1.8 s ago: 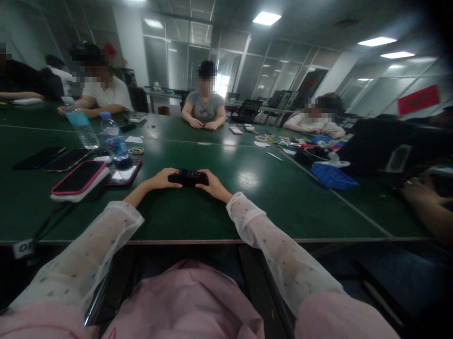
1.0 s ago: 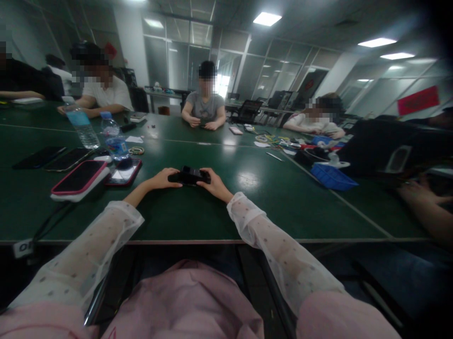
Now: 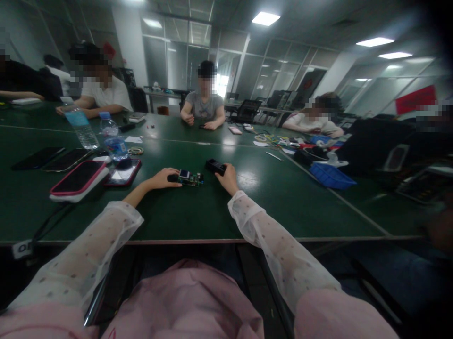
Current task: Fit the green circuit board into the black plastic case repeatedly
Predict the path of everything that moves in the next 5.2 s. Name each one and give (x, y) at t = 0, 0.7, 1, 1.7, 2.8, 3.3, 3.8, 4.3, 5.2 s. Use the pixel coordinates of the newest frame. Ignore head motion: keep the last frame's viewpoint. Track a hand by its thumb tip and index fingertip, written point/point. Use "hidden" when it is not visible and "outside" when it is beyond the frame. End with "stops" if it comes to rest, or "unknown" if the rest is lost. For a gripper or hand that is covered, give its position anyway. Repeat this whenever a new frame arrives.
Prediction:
black plastic case: (216, 167) (215, 167) (216, 167) (210, 162) (191, 178) (191, 178) (190, 176) (191, 175) (214, 163)
right hand: (217, 173)/(223, 164) (217, 172)/(224, 164) (218, 172)/(224, 164) (211, 169)/(218, 160) (196, 186)/(197, 172) (196, 186)/(197, 172) (195, 184)/(195, 170) (196, 182)/(197, 170) (215, 169)/(221, 161)

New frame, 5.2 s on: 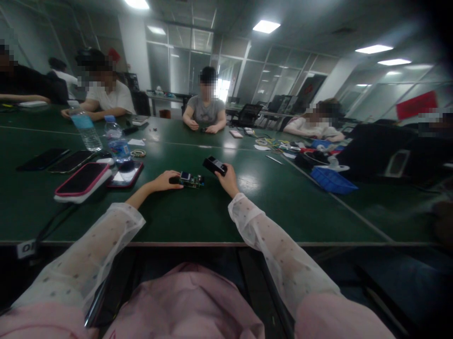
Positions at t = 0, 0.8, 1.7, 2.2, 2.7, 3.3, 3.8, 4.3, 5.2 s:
black plastic case: (215, 166) (215, 167) (214, 169) (214, 160) (196, 159) (194, 164) stops
green circuit board: (190, 179) (190, 179) (189, 177) (191, 167) hidden hidden hidden hidden hidden
left hand: (182, 187)/(182, 180) (182, 187)/(183, 179) (182, 183)/(184, 176) (185, 171)/(186, 166) (187, 170)/(186, 165) (186, 172)/(186, 166) (187, 172)/(185, 167) (186, 171)/(184, 168) (186, 170)/(185, 163)
right hand: (217, 172)/(223, 164) (217, 172)/(223, 165) (216, 174)/(220, 166) (215, 165)/(220, 158) (201, 165)/(202, 154) (199, 171)/(200, 160) stops

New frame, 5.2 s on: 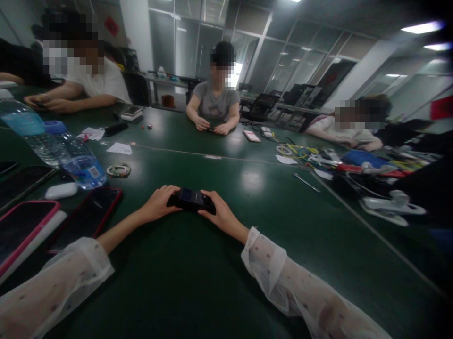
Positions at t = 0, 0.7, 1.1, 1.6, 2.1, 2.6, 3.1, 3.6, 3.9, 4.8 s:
black plastic case: (195, 200) (195, 199) (195, 199) (198, 197) (218, 185) (216, 189) (219, 184) (199, 191) (194, 197) (193, 199)
left hand: (182, 207)/(182, 193) (182, 208)/(184, 188) (182, 209)/(184, 189) (182, 209)/(183, 191) (181, 208)/(185, 191) (182, 206)/(184, 190) (182, 205)/(184, 191) (182, 206)/(182, 190) (181, 207)/(183, 184) (182, 209)/(185, 188)
right hand: (201, 212)/(201, 192) (202, 210)/(202, 190) (202, 211)/(202, 190) (204, 207)/(206, 189) (221, 194)/(227, 181) (220, 196)/(224, 182) (221, 194)/(228, 180) (206, 203)/(209, 184) (202, 208)/(203, 188) (202, 211)/(201, 193)

